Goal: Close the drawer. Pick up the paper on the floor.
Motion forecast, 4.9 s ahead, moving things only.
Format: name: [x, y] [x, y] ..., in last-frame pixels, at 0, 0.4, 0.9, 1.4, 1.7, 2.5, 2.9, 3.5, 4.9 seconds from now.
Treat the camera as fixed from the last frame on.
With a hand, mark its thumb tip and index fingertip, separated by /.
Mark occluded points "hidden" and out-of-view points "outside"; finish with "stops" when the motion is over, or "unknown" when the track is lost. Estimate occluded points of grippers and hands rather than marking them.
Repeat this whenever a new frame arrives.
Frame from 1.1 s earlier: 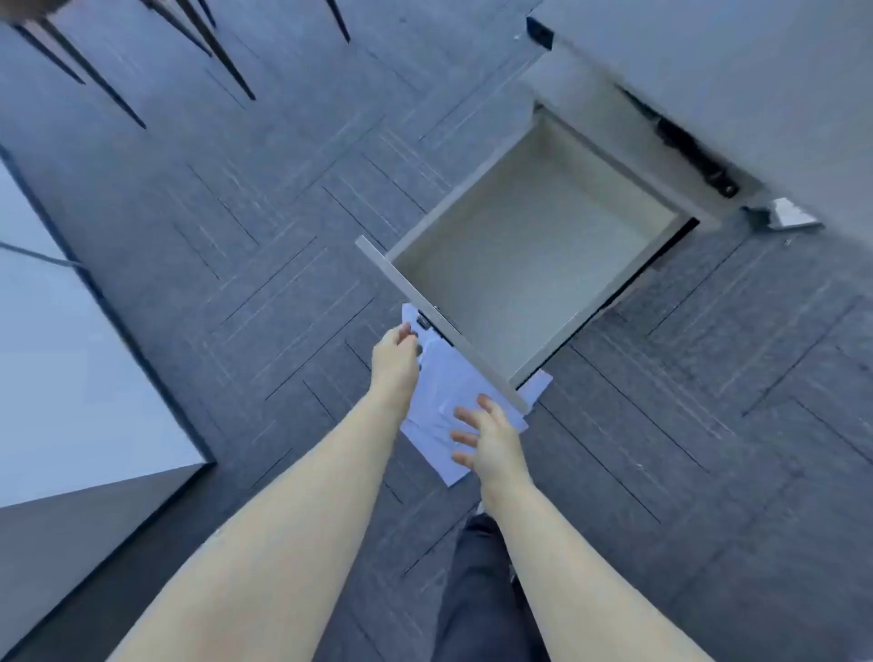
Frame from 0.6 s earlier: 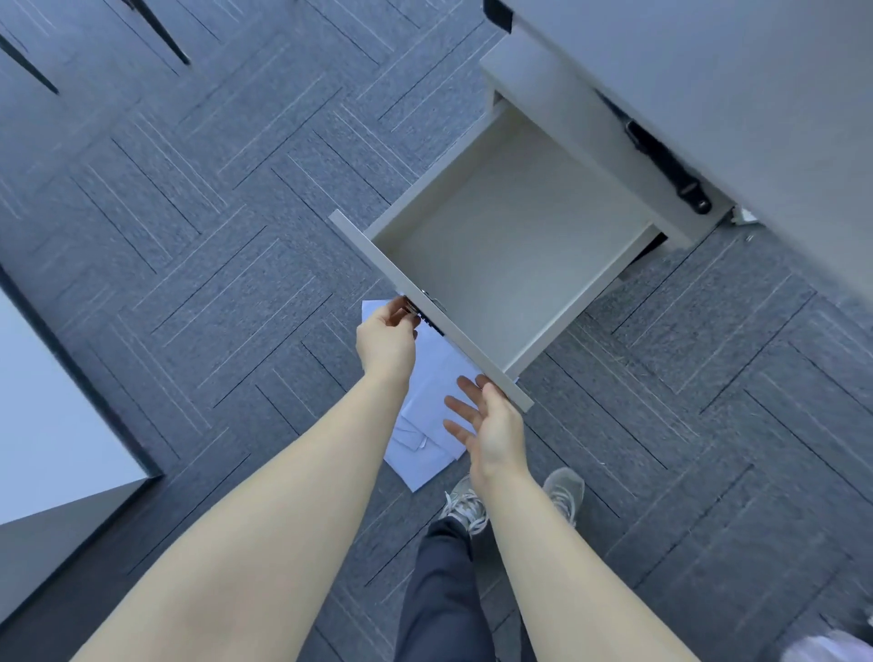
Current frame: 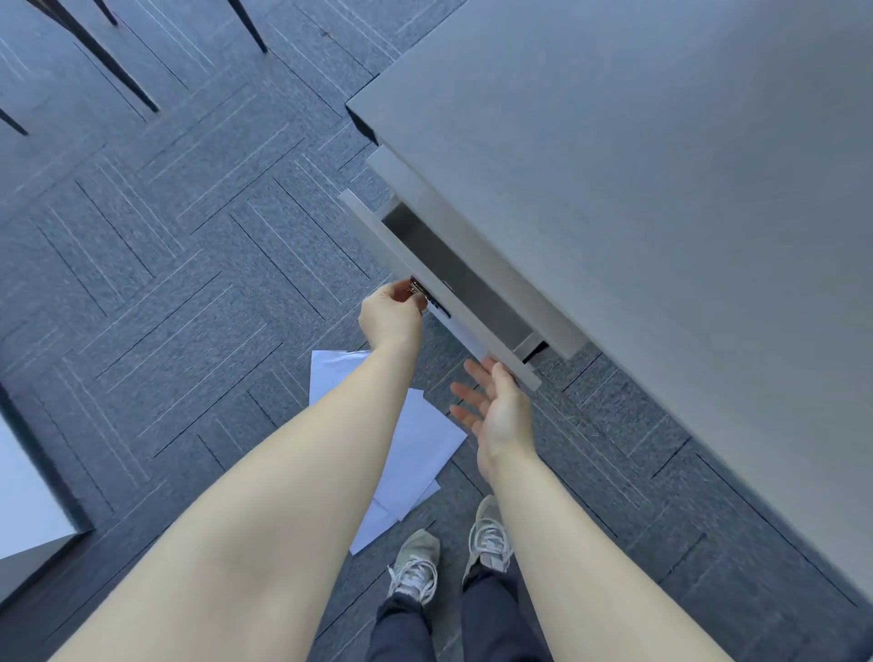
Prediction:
gray cabinet drawer: [447, 287] [462, 279] [463, 283] [475, 289] stops
stack of white paper sheets: [406, 448] [406, 448] [406, 448] [406, 448] [406, 448] [399, 423] [399, 421] [402, 460] [380, 312]
left hand: [423, 303]/[425, 285] [452, 275]/[453, 258] [436, 263]/[436, 278] [316, 366]/[335, 367] [253, 445]/[264, 442] [362, 418]/[354, 418] [362, 401]/[367, 390] [336, 386]/[338, 383] [200, 400]/[217, 379]
right hand: [499, 365]/[482, 357] [526, 336]/[511, 328] [523, 335]/[508, 329] [416, 382]/[410, 375] [354, 478]/[358, 470] [394, 448]/[408, 453] [388, 450]/[393, 444] [401, 489]/[418, 503] [277, 434]/[290, 413]

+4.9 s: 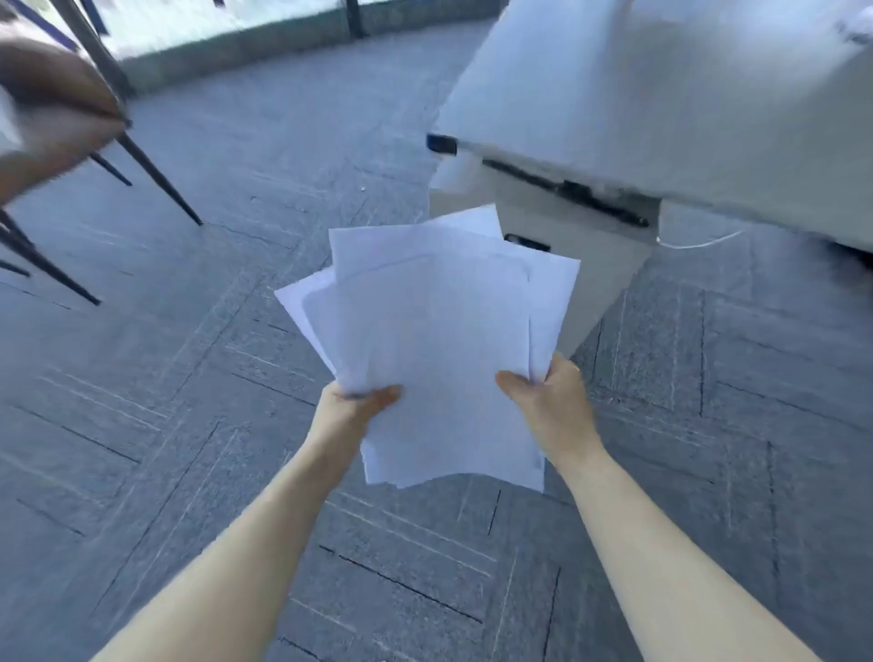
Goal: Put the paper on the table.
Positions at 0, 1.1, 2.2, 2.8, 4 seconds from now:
stack of white paper sheets: [439, 348] [625, 141] [659, 122] [628, 149] [556, 151]
left hand: [404, 398]/[403, 382] outside outside [664, 3]/outside [532, 29]/[520, 26]
right hand: [500, 380]/[495, 365] outside outside [818, 23]/[812, 11] [669, 51]/[661, 59]

